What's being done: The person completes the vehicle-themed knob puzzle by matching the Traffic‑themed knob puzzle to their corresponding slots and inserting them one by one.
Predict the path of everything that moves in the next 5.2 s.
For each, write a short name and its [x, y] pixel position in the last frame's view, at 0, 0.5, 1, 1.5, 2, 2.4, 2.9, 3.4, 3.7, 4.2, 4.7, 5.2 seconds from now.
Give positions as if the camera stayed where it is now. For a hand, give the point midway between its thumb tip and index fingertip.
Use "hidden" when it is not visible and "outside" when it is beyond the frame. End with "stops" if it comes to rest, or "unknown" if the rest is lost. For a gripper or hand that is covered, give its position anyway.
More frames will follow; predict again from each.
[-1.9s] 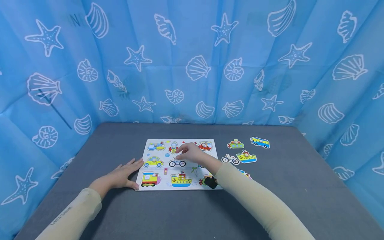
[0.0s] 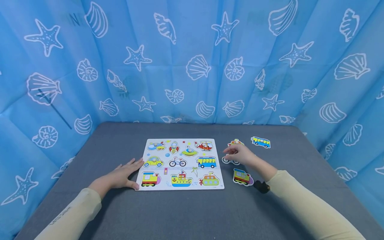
bicycle puzzle piece: [231, 160] [231, 159] [231, 159] [228, 158] [218, 157] [212, 157] [203, 158] [194, 160] [188, 161] [181, 163] [178, 163] [177, 162]
right hand: [228, 156] [233, 158] [232, 160] [230, 158] [220, 156] [214, 156] [205, 157] [196, 160] [190, 161] [183, 163] [180, 163] [179, 162]

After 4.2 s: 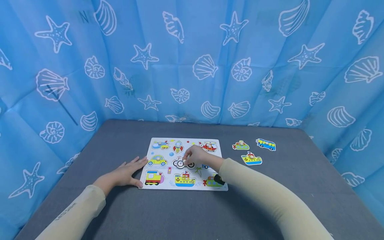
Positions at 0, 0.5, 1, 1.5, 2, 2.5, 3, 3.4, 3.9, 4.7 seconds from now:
right hand: [188, 163] [185, 162] [183, 161] [188, 156] [213, 152] [232, 152] [248, 151] [260, 148] [271, 144] [271, 142]

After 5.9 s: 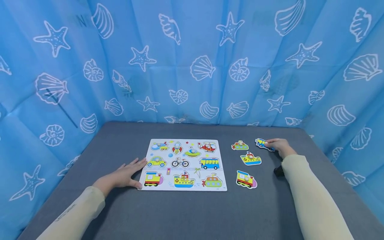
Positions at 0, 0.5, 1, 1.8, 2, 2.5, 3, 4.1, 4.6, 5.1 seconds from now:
blue bus puzzle piece: [265, 145] [264, 147] [264, 149] [255, 152] [253, 153] [247, 153] [241, 155] [228, 161] [222, 163] [214, 164]

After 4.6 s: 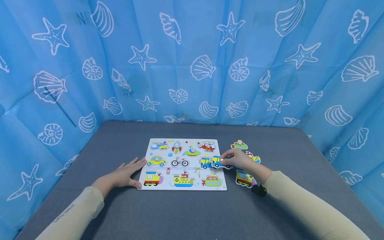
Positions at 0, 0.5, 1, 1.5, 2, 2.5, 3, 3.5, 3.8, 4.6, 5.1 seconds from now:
blue bus puzzle piece: [221, 163] [214, 164] [209, 163] stops
yellow and red train puzzle piece: [245, 179] [245, 179] [245, 179] [245, 179] [245, 179] [245, 179] [245, 179] [245, 179] [246, 179] [233, 170] [221, 168]
right hand: [224, 162] [217, 163] [212, 163] [214, 160] [234, 148] [247, 152] [251, 168] [249, 179] [249, 179] [235, 169] [224, 168]

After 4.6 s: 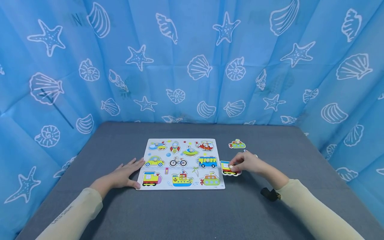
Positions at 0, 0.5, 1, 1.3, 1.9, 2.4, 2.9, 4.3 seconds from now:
yellow and red train puzzle piece: [230, 169] [219, 167] [209, 169] [204, 169] [196, 170] [187, 174] [178, 177] [152, 179]
right hand: [233, 168] [222, 167] [212, 168] [207, 169] [199, 170] [190, 175] [181, 177] [155, 180]

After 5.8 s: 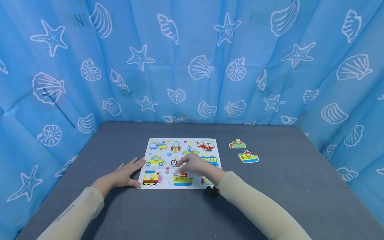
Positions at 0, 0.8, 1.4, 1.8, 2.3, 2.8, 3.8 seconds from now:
right hand: [180, 169] [198, 167] [213, 165] [222, 162] [234, 158] [244, 156] [251, 155]

